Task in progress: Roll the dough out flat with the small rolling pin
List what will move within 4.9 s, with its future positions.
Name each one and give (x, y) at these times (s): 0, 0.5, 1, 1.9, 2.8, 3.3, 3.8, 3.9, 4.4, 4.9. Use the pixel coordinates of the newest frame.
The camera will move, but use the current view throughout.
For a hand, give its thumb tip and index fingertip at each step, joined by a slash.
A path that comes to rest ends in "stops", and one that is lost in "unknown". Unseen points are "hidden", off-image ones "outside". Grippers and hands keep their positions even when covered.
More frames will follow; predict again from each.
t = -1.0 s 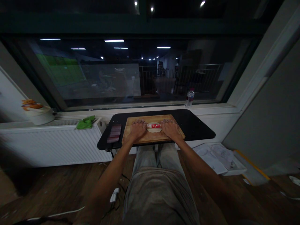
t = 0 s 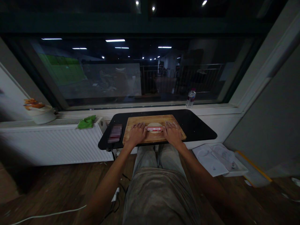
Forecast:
small wooden rolling pin with red and white label: (155, 129) (155, 131) (154, 132) (154, 125) (154, 124) (154, 117) stops
left hand: (146, 127)/(145, 125) (146, 130)/(146, 127) (145, 134)/(145, 129) (145, 123)/(145, 121) (144, 117)/(145, 115) (160, 129)/(155, 121) (160, 132)/(156, 121) (160, 132)/(155, 122) (160, 133)/(158, 122) (159, 132)/(157, 123)
right hand: (163, 126)/(164, 122) (164, 130)/(165, 124) (165, 135)/(164, 128) (161, 121)/(162, 120) (159, 124)/(158, 123) (163, 119)/(162, 117) stops

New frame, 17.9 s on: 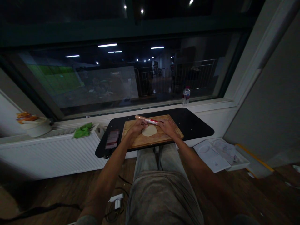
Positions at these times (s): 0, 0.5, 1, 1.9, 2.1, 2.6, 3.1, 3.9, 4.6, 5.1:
small wooden rolling pin with red and white label: (150, 121) (149, 123) (149, 129) (148, 125) (149, 125) (149, 126) (150, 116) (148, 122) stops
left hand: (148, 126)/(147, 125) (140, 119)/(140, 122) (141, 125)/(141, 125) (139, 120)/(139, 118) (139, 120)/(139, 119) (140, 118)/(140, 118) (144, 125)/(146, 126) (144, 128)/(145, 129) (140, 130)/(146, 130) (144, 130)/(144, 131)

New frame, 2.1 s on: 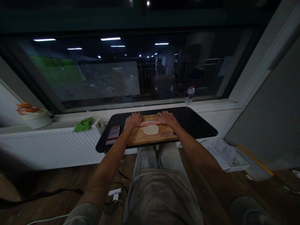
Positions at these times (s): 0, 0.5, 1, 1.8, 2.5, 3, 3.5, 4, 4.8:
small wooden rolling pin with red and white label: (150, 122) (150, 123) (151, 114) (149, 119) stops
left hand: (140, 117)/(141, 116) (142, 115)/(142, 115) (146, 122)/(147, 123) (146, 125)/(146, 127) (142, 127)/(147, 127) (145, 127)/(145, 128) stops
right hand: (159, 117)/(157, 114) (157, 116)/(157, 115) (162, 117)/(163, 117) stops

